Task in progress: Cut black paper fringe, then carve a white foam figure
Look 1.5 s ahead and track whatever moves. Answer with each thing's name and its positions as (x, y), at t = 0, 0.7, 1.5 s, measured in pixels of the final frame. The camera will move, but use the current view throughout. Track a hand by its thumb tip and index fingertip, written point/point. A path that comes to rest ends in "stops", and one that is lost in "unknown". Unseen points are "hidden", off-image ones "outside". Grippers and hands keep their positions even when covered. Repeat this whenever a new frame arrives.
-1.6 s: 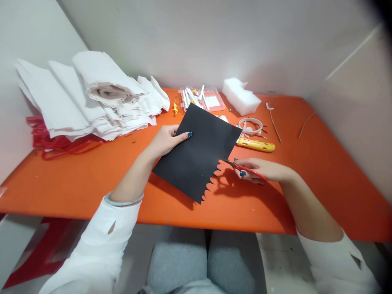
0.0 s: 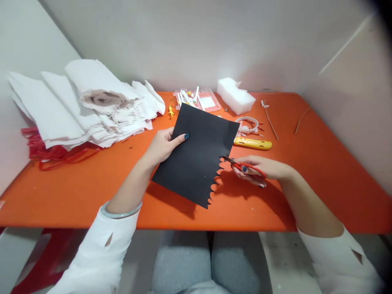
black paper sheet: (194, 154) (200, 148) (198, 175)
left hand: (189, 136)/(188, 136) (188, 132)/(187, 130) (190, 147)/(189, 145)
right hand: (238, 175)/(243, 176) (243, 162)/(239, 169) (235, 182)/(244, 184)

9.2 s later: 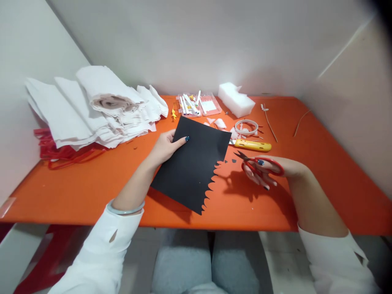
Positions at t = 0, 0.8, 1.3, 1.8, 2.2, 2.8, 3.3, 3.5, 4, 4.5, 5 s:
black paper sheet: (191, 163) (194, 165) (194, 166) (194, 164) (195, 164) (199, 162) (207, 156) (205, 165) (208, 177) (215, 189) (223, 210)
red-handled scissors: (254, 163) (243, 172) (242, 172) (241, 171) (240, 171) (242, 164) (247, 160) (245, 166) (241, 167) (241, 170) (246, 168)
left hand: (189, 138)/(189, 135) (192, 140)/(191, 134) (193, 140)/(192, 135) (192, 139)/(192, 134) (192, 139)/(192, 133) (191, 137)/(189, 132) (193, 139)/(190, 132) (188, 135)/(182, 121) (193, 151)/(189, 150) (200, 162)/(203, 156) (201, 164)/(210, 156)
right hand: (256, 165)/(252, 178) (242, 183)/(245, 183) (240, 182)/(243, 184) (239, 178)/(240, 184) (239, 179)/(239, 182) (239, 169)/(239, 176) (243, 162)/(238, 170) (243, 171)/(238, 177) (237, 174)/(234, 177) (238, 178)/(240, 180) (238, 174)/(240, 176)

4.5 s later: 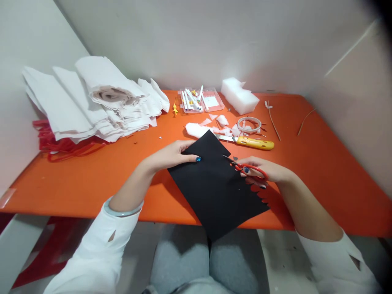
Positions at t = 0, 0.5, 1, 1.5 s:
black paper sheet: (216, 186) (223, 207) (230, 206) (224, 206)
left hand: (201, 159)/(204, 153) (202, 160)/(211, 153) (208, 153)/(212, 148) (207, 156)/(210, 153)

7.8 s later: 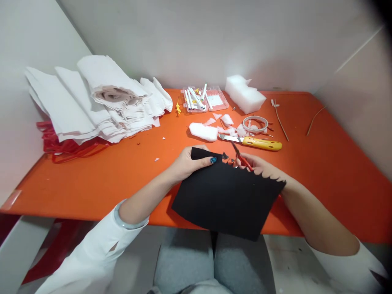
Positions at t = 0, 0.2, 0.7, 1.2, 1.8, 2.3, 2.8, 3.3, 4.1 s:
black paper sheet: (227, 197) (225, 205) (224, 209) (221, 209) (223, 209) (221, 178) (207, 159) (190, 173) (194, 173)
red-handled scissors: hidden (247, 155) (242, 162) (245, 153) (240, 165) (257, 148) (258, 145) (255, 175) (253, 178)
left hand: (217, 160)/(209, 162) (222, 169)/(217, 170) (221, 170)/(216, 172) (219, 169)/(214, 172) (218, 161)/(209, 170) (192, 128)/(210, 151) (200, 140)/(198, 141) (189, 145)/(189, 145) (193, 147)/(193, 149)

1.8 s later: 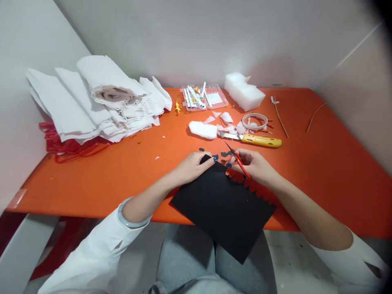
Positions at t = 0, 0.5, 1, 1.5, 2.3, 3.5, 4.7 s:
black paper sheet: (223, 206) (221, 175) (207, 157) (191, 171) (194, 171) stops
red-handled scissors: (239, 162) (257, 145) (257, 142) (255, 172) (253, 175) (251, 176) (247, 170)
left hand: (217, 158)/(209, 168) (191, 126)/(210, 149) (200, 138)/(197, 139) (188, 143)/(189, 143) (192, 145)/(193, 147) stops
right hand: (228, 169)/(233, 164) (242, 152)/(249, 150) (251, 140)/(250, 146) (256, 179)/(254, 187) (254, 185)/(255, 185) (248, 186)/(256, 189) (245, 176)/(246, 183)

